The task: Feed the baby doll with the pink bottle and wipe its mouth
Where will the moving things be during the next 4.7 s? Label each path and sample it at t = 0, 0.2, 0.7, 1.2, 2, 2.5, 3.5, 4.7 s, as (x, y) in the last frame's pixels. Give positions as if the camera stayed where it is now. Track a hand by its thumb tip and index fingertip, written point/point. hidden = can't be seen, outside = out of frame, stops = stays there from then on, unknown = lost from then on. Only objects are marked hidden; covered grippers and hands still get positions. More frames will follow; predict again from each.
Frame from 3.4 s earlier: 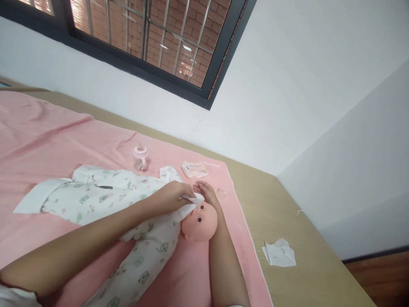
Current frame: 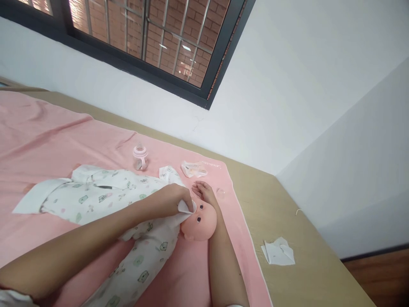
white tissue: (185, 208) (191, 201) (186, 208) (183, 209) (173, 185) (195, 178) (190, 166) (192, 167)
pink baby bottle: (140, 158) (140, 158) (140, 158) (140, 158) (140, 158) (140, 158) (138, 156) (135, 149)
clear bottle cap: (220, 193) (220, 193) (220, 193) (220, 193) hidden hidden hidden (227, 184)
left hand: (181, 208)/(192, 213) (184, 201)/(194, 207) (182, 204)/(195, 210) (180, 209)/(189, 217) (167, 184)/(178, 191) (147, 144)/(151, 132) (138, 160)/(140, 144) (139, 155)/(141, 142)
right hand: (197, 184)/(197, 181) (197, 184)/(197, 182) (197, 184)/(197, 182) (197, 184)/(197, 182) (175, 203)/(174, 188) (206, 170)/(206, 164) (200, 168)/(197, 160) (220, 186)/(229, 178)

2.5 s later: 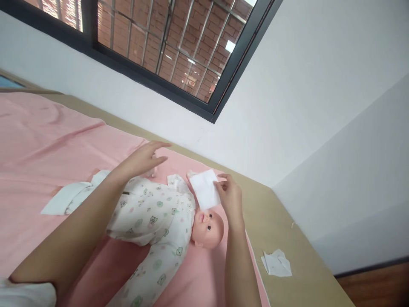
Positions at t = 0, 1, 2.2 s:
white tissue: (205, 188) (196, 175) (198, 176)
pink baby bottle: (152, 168) (151, 164) (152, 159)
left hand: (168, 156)/(170, 145) (151, 167)/(152, 152) (154, 164)/(156, 152)
right hand: (216, 182)/(216, 176) (206, 178)/(203, 170) (224, 196)/(232, 189)

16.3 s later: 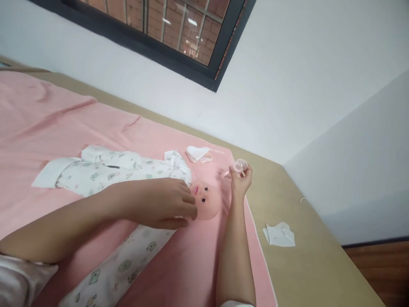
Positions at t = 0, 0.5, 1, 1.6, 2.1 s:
pink baby bottle: (231, 171) (202, 159) (187, 161) stops
clear bottle cap: (241, 165) (228, 154) (202, 159) (201, 163) (203, 161)
left hand: (186, 216)/(186, 224) (197, 166)/(199, 144) (187, 168)/(201, 150) (173, 167)/(190, 159) (173, 164)/(188, 156)
right hand: (231, 166)/(243, 162) (211, 162)/(223, 146) (179, 165)/(200, 145) (183, 168)/(195, 149) (189, 165)/(203, 146)

